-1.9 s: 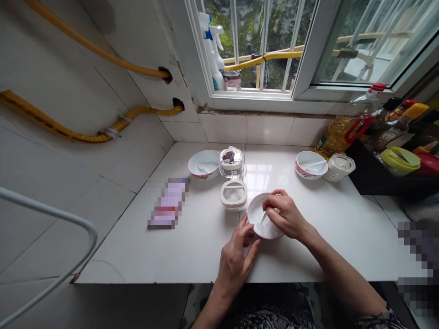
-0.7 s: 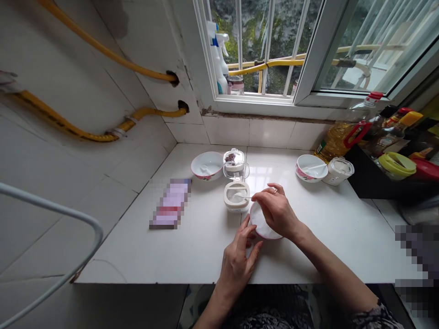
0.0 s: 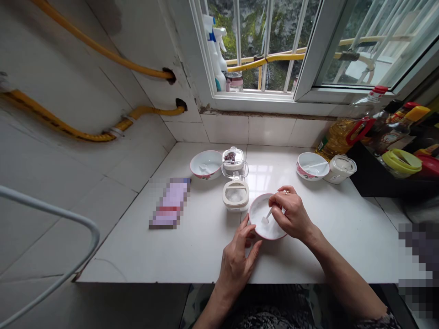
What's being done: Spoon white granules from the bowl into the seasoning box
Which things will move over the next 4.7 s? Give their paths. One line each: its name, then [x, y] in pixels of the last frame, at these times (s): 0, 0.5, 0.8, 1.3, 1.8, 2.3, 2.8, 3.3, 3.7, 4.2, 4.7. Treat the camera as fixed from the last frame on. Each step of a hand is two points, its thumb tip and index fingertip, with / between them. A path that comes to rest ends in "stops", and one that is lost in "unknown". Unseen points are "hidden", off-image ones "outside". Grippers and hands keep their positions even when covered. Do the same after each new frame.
small white plastic spoon: [268, 215] [263, 218] [268, 213] [271, 205] [267, 195] [247, 194] [275, 203] [265, 213] [270, 207] [259, 192] [260, 195]
left hand: [257, 240]/[255, 226] [257, 240]/[255, 227] [257, 241]/[256, 226] [256, 237]/[260, 228] [256, 230]/[255, 225] stops
right hand: [275, 205]/[272, 212] [273, 207]/[269, 214] [280, 200]/[276, 204] [284, 195]/[280, 196] [282, 186]/[277, 186] [259, 191]/[257, 194] [286, 193]/[281, 199] [268, 200]/[266, 207] [279, 193]/[275, 197] [275, 188]/[271, 186] [272, 193]/[266, 196]

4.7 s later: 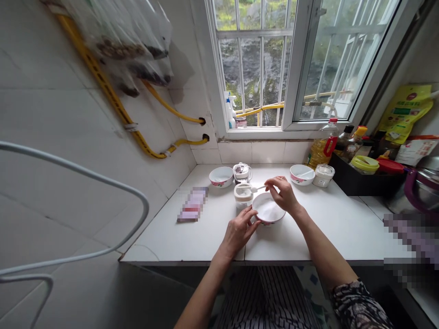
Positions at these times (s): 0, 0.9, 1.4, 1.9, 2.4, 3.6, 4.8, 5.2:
small white plastic spoon: [260, 187] [275, 202] [275, 200] [275, 203] [270, 198] [270, 198] [269, 193] [264, 201]
left hand: [257, 220]/[258, 214] [258, 217]/[253, 206] [259, 216]/[256, 205] [266, 229]/[264, 220] [259, 221]/[260, 216] stops
right hand: [268, 185]/[264, 188] [276, 190]/[273, 195] [275, 191]/[269, 192] [274, 193]/[271, 196] [272, 188]/[270, 191] [275, 188]/[274, 190] [277, 184]/[273, 186] [271, 192]/[267, 194]

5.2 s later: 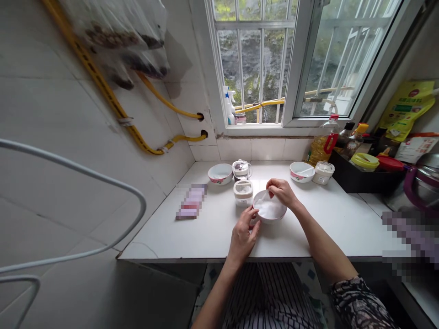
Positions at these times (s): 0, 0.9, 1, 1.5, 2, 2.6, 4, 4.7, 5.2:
small white plastic spoon: [263, 198] [254, 181] [250, 188] [270, 191] [264, 198] [267, 188] [267, 194] [267, 190] [249, 188]
right hand: [271, 189]/[267, 191] [261, 181]/[260, 181] [257, 186]/[255, 188] [278, 182]/[275, 184] [271, 190]/[268, 191] [275, 180]/[273, 182] [274, 186]/[271, 187] [275, 182]/[273, 184] [256, 187]/[254, 190]

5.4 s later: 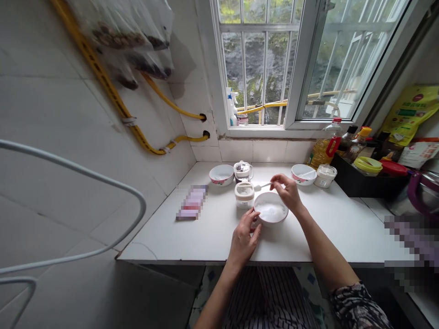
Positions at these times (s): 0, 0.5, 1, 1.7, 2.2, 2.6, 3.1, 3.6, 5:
small white plastic spoon: [264, 186] [265, 200] [266, 198] [269, 196] [264, 187] [261, 185] [264, 198] [268, 197] [270, 190]
left hand: [258, 224]/[261, 213] [258, 225]/[261, 213] [258, 225]/[261, 213] [255, 215]/[259, 213] [252, 219]/[260, 211] stops
right hand: [274, 182]/[270, 183] [272, 192]/[268, 195] [273, 191]/[269, 192] [276, 187]/[274, 189] [274, 181]/[273, 182] [273, 184]/[269, 185] [272, 193]/[267, 197] [276, 190]/[273, 194] [279, 184]/[276, 188]

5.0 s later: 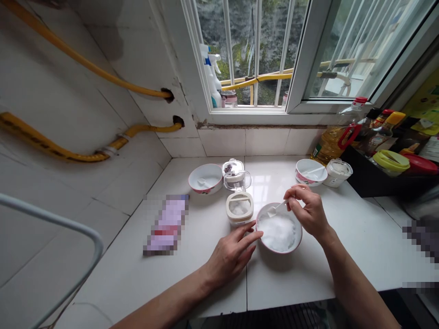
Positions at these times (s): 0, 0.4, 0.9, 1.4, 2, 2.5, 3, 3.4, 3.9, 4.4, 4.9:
small white plastic spoon: [278, 207] [270, 213] [273, 212] [273, 212] [255, 201] [276, 211] [272, 213] [272, 212] [259, 198] [276, 210] [273, 212]
right hand: [290, 197]/[286, 204] [281, 204]/[276, 211] [284, 202]/[279, 210] [284, 202]/[280, 205] [271, 201]/[266, 202] [284, 204]/[279, 210] [285, 203]/[280, 206] [282, 204]/[277, 207] [276, 199]/[271, 200] [284, 204]/[279, 209] [285, 202]/[280, 206]

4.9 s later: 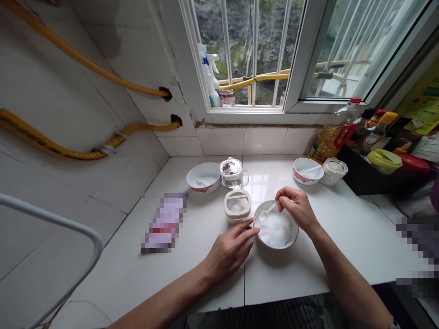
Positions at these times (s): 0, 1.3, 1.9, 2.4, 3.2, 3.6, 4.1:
small white plastic spoon: [270, 209] [255, 200] [269, 210] [270, 209] [255, 195] [260, 196] [268, 210]
right hand: [281, 199]/[277, 203] [272, 201]/[264, 202] [280, 199]/[275, 205] [280, 200]/[275, 204] [271, 197]/[266, 196] [277, 199]/[269, 201] [277, 203]/[273, 209]

